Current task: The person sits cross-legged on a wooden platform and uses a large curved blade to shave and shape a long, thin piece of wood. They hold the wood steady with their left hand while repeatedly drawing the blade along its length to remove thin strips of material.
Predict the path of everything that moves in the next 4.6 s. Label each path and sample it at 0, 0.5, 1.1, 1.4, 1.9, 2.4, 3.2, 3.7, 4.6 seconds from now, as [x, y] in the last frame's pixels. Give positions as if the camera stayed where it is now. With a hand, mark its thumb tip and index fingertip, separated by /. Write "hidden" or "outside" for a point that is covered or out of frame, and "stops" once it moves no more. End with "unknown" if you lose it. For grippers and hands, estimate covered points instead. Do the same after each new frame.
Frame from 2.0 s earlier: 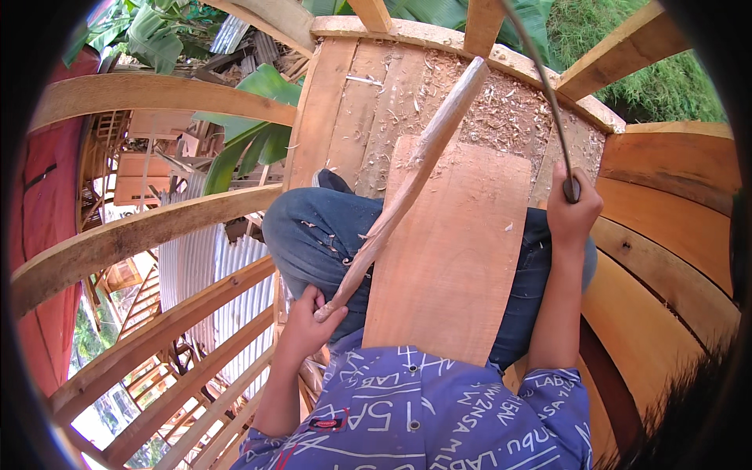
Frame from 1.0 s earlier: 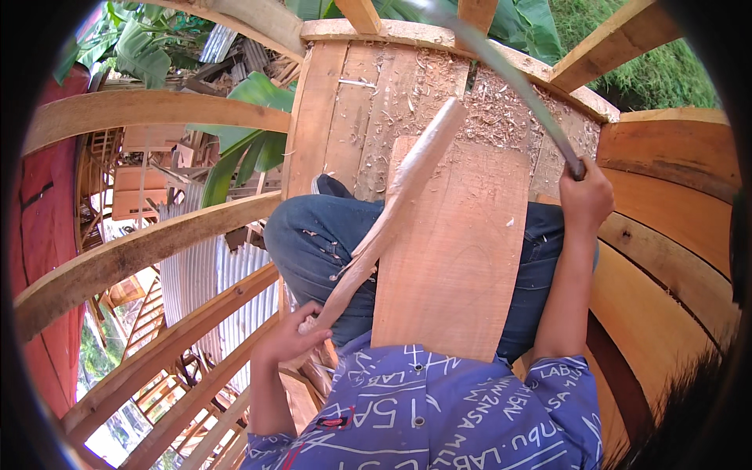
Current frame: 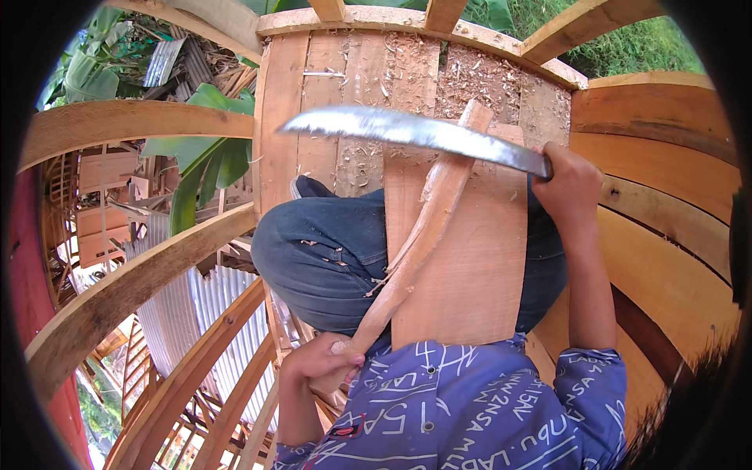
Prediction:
large curved machete: [432, 134] [421, 155] [435, 175] [426, 196] [456, 123] [540, 117] [429, 181] [419, 180] [424, 136]
long thin wooden stick: [417, 244] [421, 241] [420, 258] [410, 260] [403, 229] [420, 231] [430, 239] [442, 234] [434, 227]
left hand: [362, 359]/[359, 367] [357, 361]/[352, 366] [346, 374]/[340, 374] [342, 372]/[338, 366] [343, 355]/[342, 346] [347, 352]/[345, 347] [361, 349]/[350, 343] [366, 348]/[352, 335] [358, 349]/[351, 338]
right hand: [542, 155]/[552, 158] [538, 189]/[546, 188] [531, 227]/[544, 225] [526, 240]/[539, 234] [556, 200]/[565, 197] [576, 178]/[583, 183] [555, 208]/[569, 216] [549, 217]/[563, 223] [552, 216]/[561, 212]

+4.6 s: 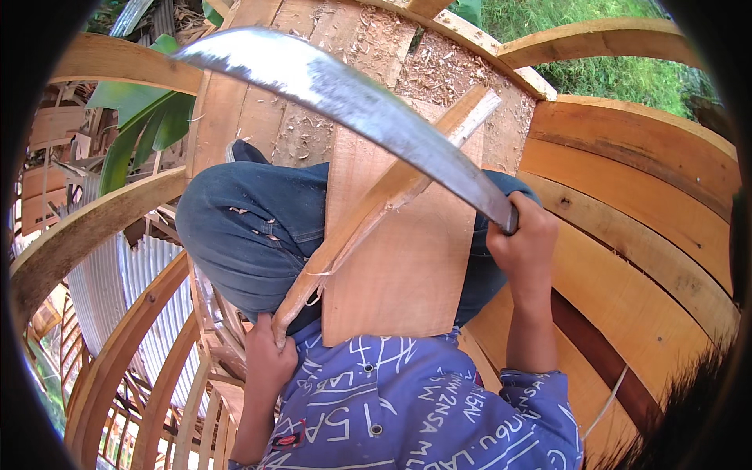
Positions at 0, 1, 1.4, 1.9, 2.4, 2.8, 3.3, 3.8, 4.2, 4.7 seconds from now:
large curved machete: [376, 114] [364, 145] [501, 92] [353, 179] [384, 148] [396, 117] [380, 104] [344, 127] [350, 139] [392, 79]
long thin wooden stick: [370, 211] [358, 208] [361, 207] [334, 220] [346, 205] [336, 203] [322, 197] [301, 195] stops
left hand: [283, 337]/[276, 324] [283, 339]/[274, 328] [279, 339]/[274, 324] [268, 342]/[268, 337] [269, 342]/[268, 334] [265, 340]/[267, 336] [264, 341]/[265, 335] [266, 341]/[267, 335] [269, 343]/[268, 342] [271, 343]/[268, 343]
right hand: [499, 212]/[510, 210] [495, 206]/[502, 208] [524, 186]/[529, 189] [481, 217]/[492, 212] [515, 197]/[526, 205] [510, 202]/[516, 201] [491, 182]/[502, 187] [461, 156]/[467, 153] [463, 147]/[468, 141] [483, 141]/[486, 136]

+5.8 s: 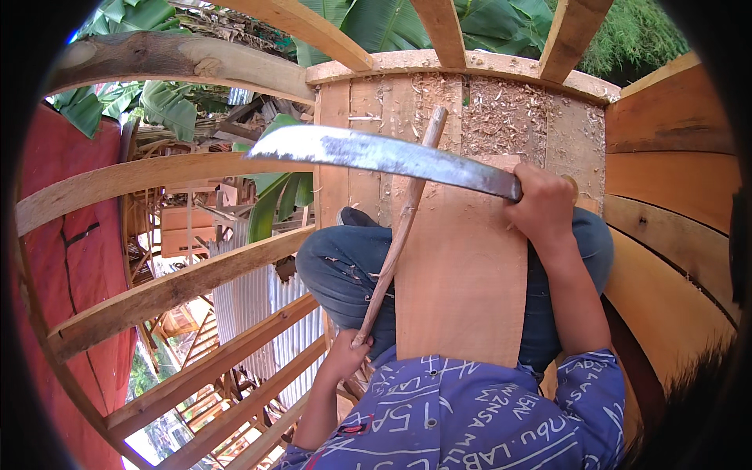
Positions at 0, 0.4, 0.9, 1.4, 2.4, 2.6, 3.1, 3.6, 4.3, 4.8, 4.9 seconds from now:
large curved machete: [402, 157] [422, 137] [414, 200] [407, 213] [426, 139] [488, 78] [398, 164] [381, 189] [392, 192] [391, 186] [412, 144]
right hand: [513, 180]/[519, 182] [526, 173]/[532, 172] [512, 177]/[524, 182] [510, 181]/[521, 188] [530, 161]/[535, 160] [545, 157]/[550, 158] [515, 169]/[521, 171] [500, 180]/[506, 181] [498, 188]/[504, 186] [508, 178]/[514, 176] [516, 173]/[522, 171]

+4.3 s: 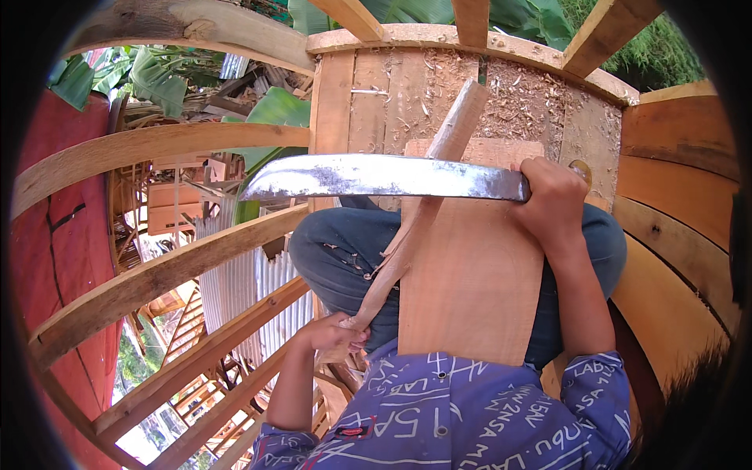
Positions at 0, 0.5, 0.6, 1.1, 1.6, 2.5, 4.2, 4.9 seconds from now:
large curved machete: [402, 175] [400, 168] [426, 124] [414, 129] [418, 149] [450, 94] [413, 167] [421, 141]
long thin wooden stick: [416, 223] [414, 221] [416, 219] [416, 218] [408, 218] [421, 209] [407, 213] [403, 214]
right hand: [517, 180]/[524, 179] [528, 170]/[533, 169] [536, 167]/[542, 165] [529, 173]/[535, 167] [530, 163]/[534, 159] [550, 161]/[556, 159] [526, 176]/[531, 174] [530, 171]/[534, 164]

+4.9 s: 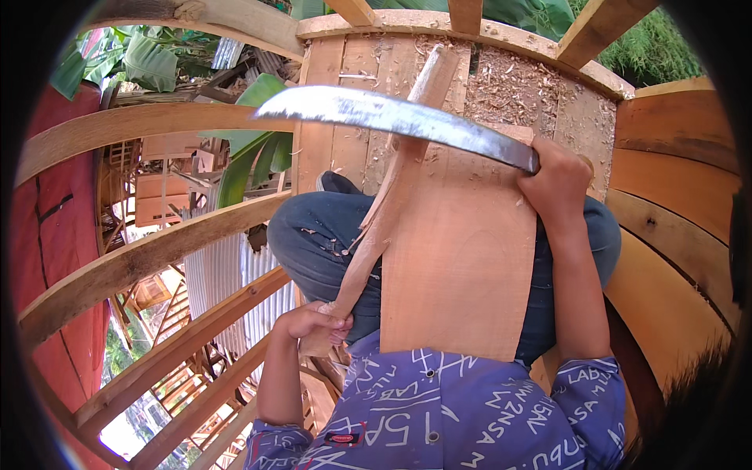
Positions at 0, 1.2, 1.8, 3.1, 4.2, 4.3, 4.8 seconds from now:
large curved machete: [414, 120] [444, 71] [411, 92] [403, 136] [431, 124] [434, 117] [411, 117]
long thin wooden stick: [392, 196] [415, 188] [422, 218] [421, 202] [421, 212] [422, 210] [411, 203]
left hand: [343, 325]/[343, 328] [362, 318]/[356, 325] [356, 329]/[347, 330] [354, 323]/[351, 328] stops
right hand: [527, 156]/[532, 149] [547, 137]/[553, 135] [532, 150]/[544, 150] [526, 145]/[534, 150] [554, 137]/[563, 152] [557, 137]/[568, 150] [534, 148]/[539, 147]

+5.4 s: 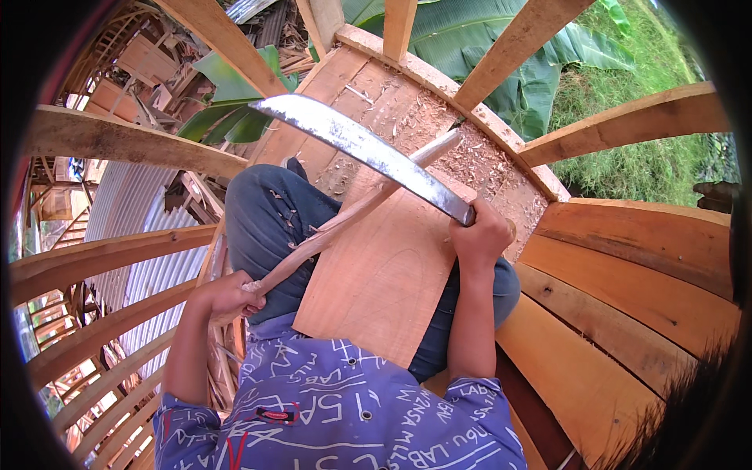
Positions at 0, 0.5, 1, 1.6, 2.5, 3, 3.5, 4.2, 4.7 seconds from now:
large curved machete: [378, 155] [405, 155] [370, 160] [410, 139] [421, 138] [423, 131] [408, 133] [399, 145] [431, 125]
right hand: [465, 209]/[469, 208] [489, 209]/[493, 218] [463, 205]/[468, 205] [482, 215]/[487, 213] [489, 211]/[493, 214] [485, 211]/[489, 214] [474, 205]/[480, 207] [475, 206]/[479, 207] [488, 206]/[491, 206]

